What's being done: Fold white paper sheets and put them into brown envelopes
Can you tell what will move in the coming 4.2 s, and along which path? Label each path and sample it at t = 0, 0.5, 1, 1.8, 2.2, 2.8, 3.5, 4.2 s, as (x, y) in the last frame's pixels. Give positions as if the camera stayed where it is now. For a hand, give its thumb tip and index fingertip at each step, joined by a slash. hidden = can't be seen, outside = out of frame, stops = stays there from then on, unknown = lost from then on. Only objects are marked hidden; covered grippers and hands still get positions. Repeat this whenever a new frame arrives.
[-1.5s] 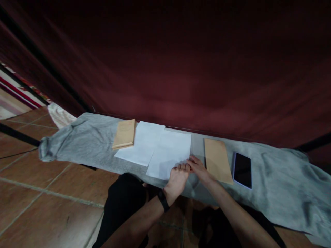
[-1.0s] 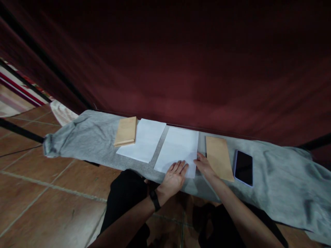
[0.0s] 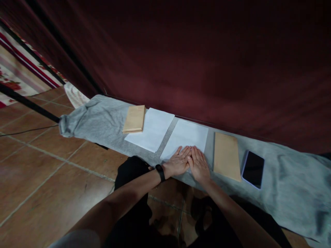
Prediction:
left hand: (190, 163)/(193, 152) (190, 151)/(192, 141) (191, 150)/(193, 141) (197, 166)/(200, 155) (191, 156)/(196, 156) (193, 156)/(194, 143) stops
right hand: (189, 159)/(192, 148) (190, 160)/(192, 149) (192, 159)/(193, 149) (187, 134)/(186, 128) (190, 133)/(193, 127) (193, 153)/(194, 144) (193, 157)/(194, 145) (192, 157)/(195, 145)

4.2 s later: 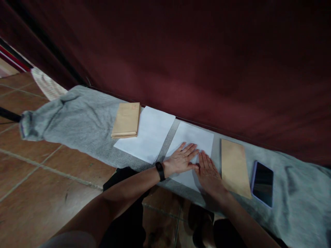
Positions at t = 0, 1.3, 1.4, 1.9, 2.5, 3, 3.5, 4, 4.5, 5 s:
left hand: (198, 169)/(199, 151) (185, 145)/(184, 135) (184, 145)/(183, 134) (194, 165)/(197, 153) (195, 170)/(198, 158) (197, 172)/(199, 159) (193, 163)/(197, 152) (185, 152)/(186, 140) (189, 156)/(193, 147) (190, 158)/(192, 148)
right hand: (196, 167)/(200, 154) (191, 168)/(199, 155) (192, 168)/(200, 155) (196, 167)/(197, 154) (200, 166)/(199, 153) (200, 164)/(200, 153) (196, 161)/(198, 149) (194, 160)/(198, 149) (189, 163)/(190, 150) (191, 163)/(191, 151)

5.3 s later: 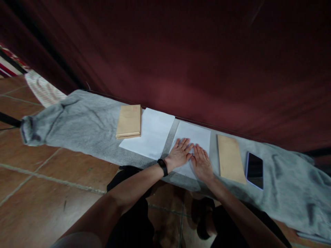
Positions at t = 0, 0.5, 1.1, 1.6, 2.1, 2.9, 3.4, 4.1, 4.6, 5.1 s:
left hand: (191, 155)/(193, 145) (193, 160)/(195, 149) (190, 153)/(190, 143) (189, 145)/(189, 135) (185, 143)/(186, 135) (184, 143)/(183, 133) (184, 157)/(186, 146) (184, 162)/(185, 150) (183, 161)/(187, 150) (188, 149)/(190, 140)
right hand: (193, 158)/(194, 147) (196, 159)/(196, 149) (196, 157)/(200, 147) (200, 152)/(202, 144) (188, 138)/(187, 133) (200, 140)/(205, 135) (193, 162)/(199, 152) (199, 167)/(205, 158) (191, 165)/(192, 155) (192, 154)/(193, 145)

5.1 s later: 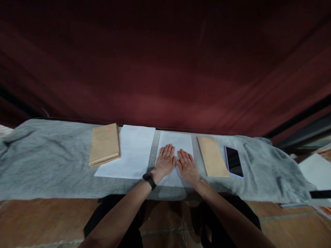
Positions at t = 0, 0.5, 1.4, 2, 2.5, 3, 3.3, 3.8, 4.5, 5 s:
left hand: (174, 158)/(174, 148) (168, 150)/(165, 142) (172, 152)/(172, 143) (169, 148)/(164, 140) (174, 154)/(172, 145) (173, 154)/(170, 145) (175, 167)/(176, 156) (172, 197)/(174, 182) (156, 183)/(165, 177) (155, 183)/(162, 176)
right hand: (178, 163)/(178, 153) (181, 159)/(184, 149) (172, 146)/(170, 141) (179, 141)/(182, 135) (161, 140)/(160, 137) (182, 153)/(185, 145) (184, 172)/(185, 161) (187, 192)/(189, 178) (189, 195)/(190, 180) (191, 198)/(193, 183)

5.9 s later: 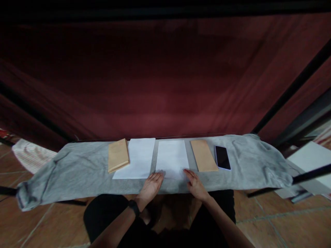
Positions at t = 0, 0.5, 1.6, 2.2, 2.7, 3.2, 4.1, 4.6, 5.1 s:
white paper sheet: (172, 158) (172, 166) (173, 159) (173, 158) (173, 158) (174, 168) (175, 169) (176, 167) (174, 158)
left hand: (160, 181)/(165, 178) (157, 187)/(160, 176) (160, 167)/(157, 159) (159, 167)/(158, 167) (159, 152)/(157, 151) (162, 163)/(161, 154) (168, 188)/(169, 174) (160, 183)/(165, 183) (159, 162)/(159, 160)
right hand: (191, 183)/(183, 171) (193, 184)/(183, 175) (188, 167)/(187, 162) (189, 166)/(189, 165) (192, 148)/(190, 147) (185, 164)/(184, 157) (185, 179)/(188, 168) (199, 184)/(191, 174) unknown

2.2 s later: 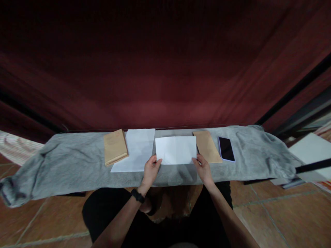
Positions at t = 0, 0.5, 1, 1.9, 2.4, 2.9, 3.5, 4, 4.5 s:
white paper sheet: (176, 150) (178, 151) (176, 160) (177, 161) (178, 159) (177, 150) stops
left hand: (161, 159)/(160, 159) (162, 145)/(160, 143) (163, 155)/(162, 146) (171, 180)/(171, 166) (163, 176)/(167, 175) (161, 154)/(160, 152) (161, 155)/(159, 147) (163, 155)/(164, 147) (172, 152)/(173, 144)
right hand: (194, 159)/(192, 157) (198, 139)/(196, 139) (188, 156)/(187, 148) (188, 171)/(191, 160) (202, 175)/(194, 165) unknown

